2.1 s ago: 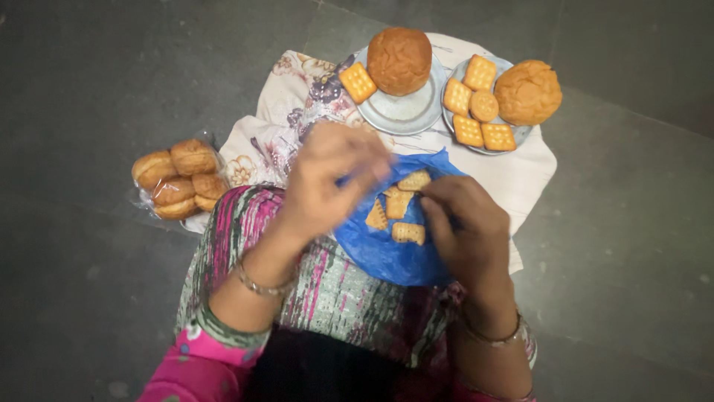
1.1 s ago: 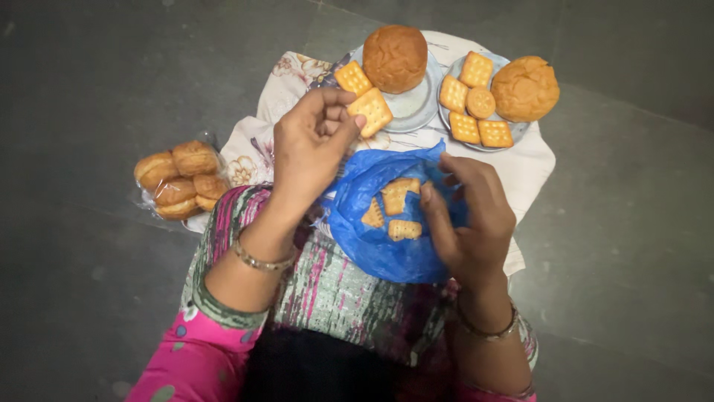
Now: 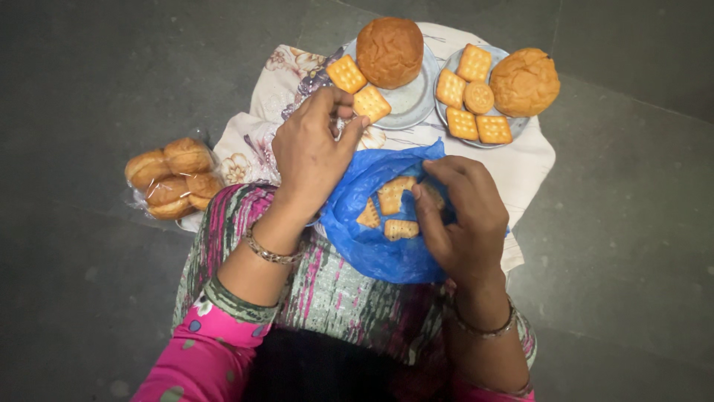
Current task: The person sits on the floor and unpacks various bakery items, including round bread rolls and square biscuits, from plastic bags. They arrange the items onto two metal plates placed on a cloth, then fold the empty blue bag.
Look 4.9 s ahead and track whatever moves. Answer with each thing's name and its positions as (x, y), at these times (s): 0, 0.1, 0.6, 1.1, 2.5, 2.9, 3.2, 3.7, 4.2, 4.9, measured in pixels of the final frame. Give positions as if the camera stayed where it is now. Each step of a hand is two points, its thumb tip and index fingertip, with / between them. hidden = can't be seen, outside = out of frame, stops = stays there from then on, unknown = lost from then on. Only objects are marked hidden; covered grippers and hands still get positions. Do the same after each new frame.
blue plastic bag: (388, 218) (388, 216) (402, 216) (409, 215) stops
square biscuit: hidden hidden hidden (433, 191) (418, 102) (412, 112) (412, 104) stops
left hand: (366, 118)/(347, 101) (364, 117)/(344, 94) (373, 239)/(379, 187) (374, 263)/(398, 195) (397, 106)/(397, 94) (373, 116)/(397, 105) (385, 117)/(390, 98) (395, 136)/(393, 113) (397, 85)/(382, 32) (386, 66)/outside
right hand: (417, 187)/(431, 164) (421, 184)/(433, 165) (402, 231)/(400, 201) (438, 217)/(447, 189) (473, 191)/(490, 179) (471, 192)/(487, 179) (471, 192)/(487, 180) (467, 193)/(481, 181) (468, 191)/(483, 180) (479, 182)/(497, 175)

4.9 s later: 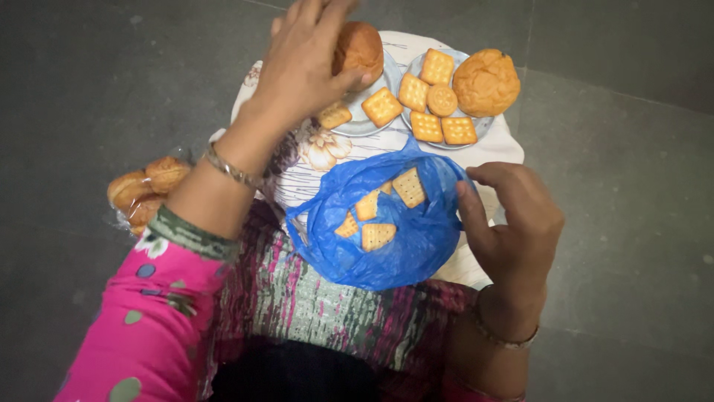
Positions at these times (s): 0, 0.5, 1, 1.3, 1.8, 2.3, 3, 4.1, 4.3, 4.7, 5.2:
square biscuit: (382, 106) (388, 109) (384, 83) (386, 86) (382, 84) (405, 73) (411, 72) (410, 68) (398, 76) stops
round metal plate: (446, 100) (446, 100) (446, 100) (454, 97) (459, 98) (465, 106) (472, 105) (474, 105) (473, 106) (461, 111) (461, 111)
left hand: (363, 79)/(350, 4) (387, 128)/(376, 103) (382, 104)/(373, 60) (381, 110)/(373, 69) (378, 111)/(369, 69) (404, 99)/(401, 55) (404, 94)/(413, 55) (392, 88)/(412, 39) (389, 88)/(409, 38) (306, 70)/(296, 27) (304, 104)/(296, 70)
right hand: (460, 182)/(475, 174) (463, 182)/(476, 175) (510, 140)/(516, 135) (499, 120)/(509, 127) (489, 114)/(509, 119) (499, 121)/(515, 125) (500, 122)/(517, 125) (500, 123)/(517, 131) (499, 124)/(517, 127) (530, 124)/(545, 122) (520, 136)/(533, 144)

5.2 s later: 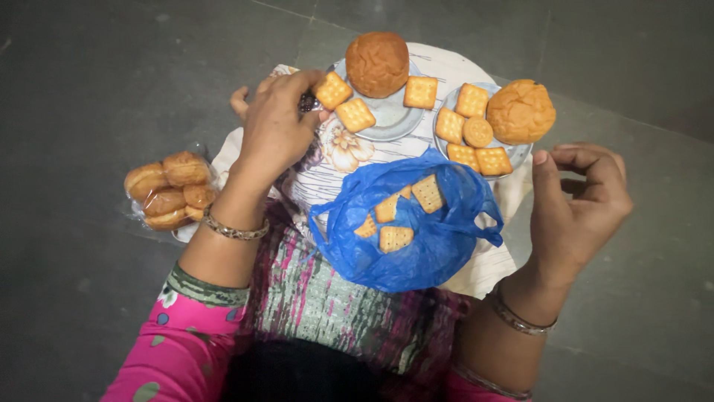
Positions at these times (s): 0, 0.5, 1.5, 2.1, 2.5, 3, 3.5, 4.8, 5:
square biscuit: (355, 114) (355, 114) (356, 125) stops
square biscuit: (427, 193) (427, 193) (427, 193) (433, 195) (444, 189) (438, 188) (401, 121) (395, 125) (395, 125)
left hand: (324, 114)/(320, 80) (326, 103)/(330, 80) (340, 144)/(348, 134) (394, 233)/(403, 195) (392, 244)/(399, 200) (428, 197)/(434, 170) (388, 118)/(385, 101) (365, 226)/(368, 170) (364, 240)/(365, 176)
right hand: (540, 157)/(554, 166) (535, 155)/(548, 164) (535, 151)/(551, 160) (435, 214)/(437, 193) (441, 197)/(447, 183) (456, 195)/(460, 167) (458, 183)/(482, 149) (432, 253)/(430, 208) (437, 255)/(439, 186)

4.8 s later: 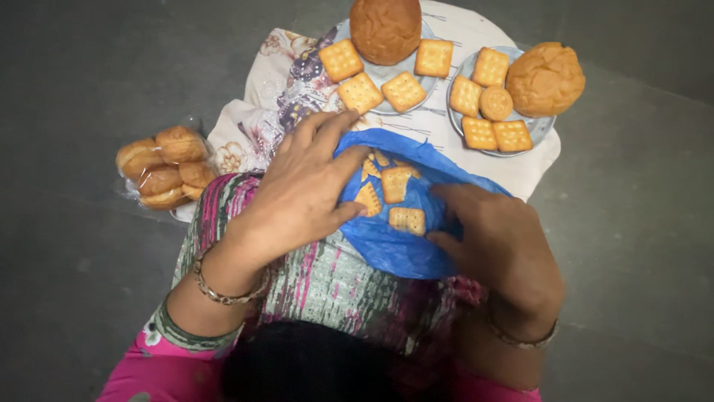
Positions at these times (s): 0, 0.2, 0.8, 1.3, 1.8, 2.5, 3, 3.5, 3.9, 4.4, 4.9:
blue plastic bag: (407, 205) (408, 204) (410, 205) (424, 205) (412, 231) stops
square biscuit: (407, 220) (407, 220) (407, 220) (412, 221) (438, 203) (356, 93) (375, 68) (377, 77) (379, 83) (380, 91) (404, 169)
left hand: (363, 210)/(367, 147) (362, 224)/(363, 154) (365, 251)/(360, 172) (384, 250)/(375, 173) (412, 271)/(412, 200) (353, 91)/(348, 76) (368, 73)/(368, 54) (379, 141)/(368, 94) (397, 139)/(382, 87) (369, 99)/(367, 83) (385, 181)/(385, 163)
right hand: (435, 238)/(434, 190) (439, 240)/(445, 167) (419, 232)/(423, 177) (409, 233)/(415, 210) (447, 209)/(446, 191) (446, 172)/(463, 159) (442, 158)/(465, 139) (438, 156)/(460, 134) (436, 159)/(457, 134) (437, 158)/(460, 134) (414, 179)/(415, 157)

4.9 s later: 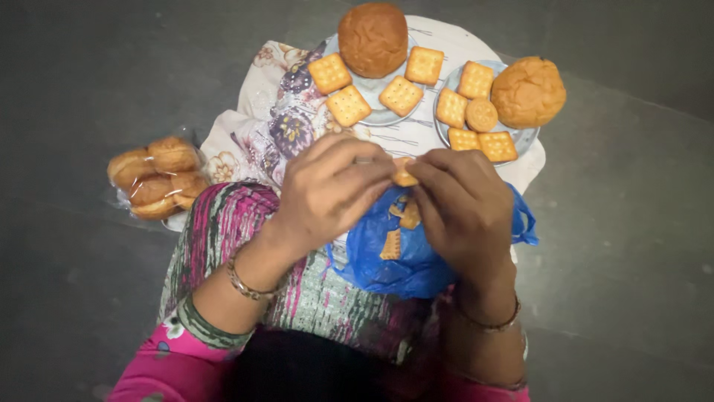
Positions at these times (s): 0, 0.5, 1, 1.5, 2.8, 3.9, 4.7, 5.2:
square biscuit: (329, 74) (335, 68) stops
square biscuit: (348, 106) (348, 106) (348, 106) (349, 94) (355, 87) stops
square biscuit: (404, 172) (420, 163) (424, 160) (427, 159) (377, 119) (374, 109) stops
left hand: (385, 186)/(386, 168) (321, 88)/(321, 62) (351, 134)/(330, 73) (346, 118)/(333, 68) (366, 125)/(366, 102) (364, 120)/(358, 97) (355, 122)/(360, 109) (371, 134)/(373, 129)
right hand: (413, 184)/(414, 163) (433, 176)/(435, 160) (435, 174)/(439, 158) (440, 173)/(443, 156) (426, 173)/(436, 146) (434, 169)/(450, 154) (439, 166)/(452, 154) (439, 166)/(453, 154)

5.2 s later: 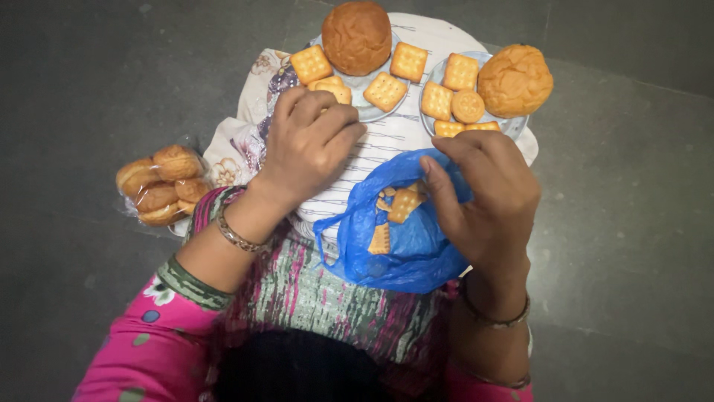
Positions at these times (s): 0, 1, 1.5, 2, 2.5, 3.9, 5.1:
left hand: (359, 133)/(360, 129) (363, 138)/(353, 103) (365, 128)/(353, 95) (378, 121)/(379, 110) (389, 66)/(414, 47) (363, 70)/(382, 55) (351, 136)/(357, 118)
right hand: (427, 161)/(439, 147) (427, 164)/(439, 149) (430, 161)/(443, 146) (435, 158)/(450, 143) (438, 152)/(457, 141) (447, 152)/(463, 142) (446, 158)/(465, 152)

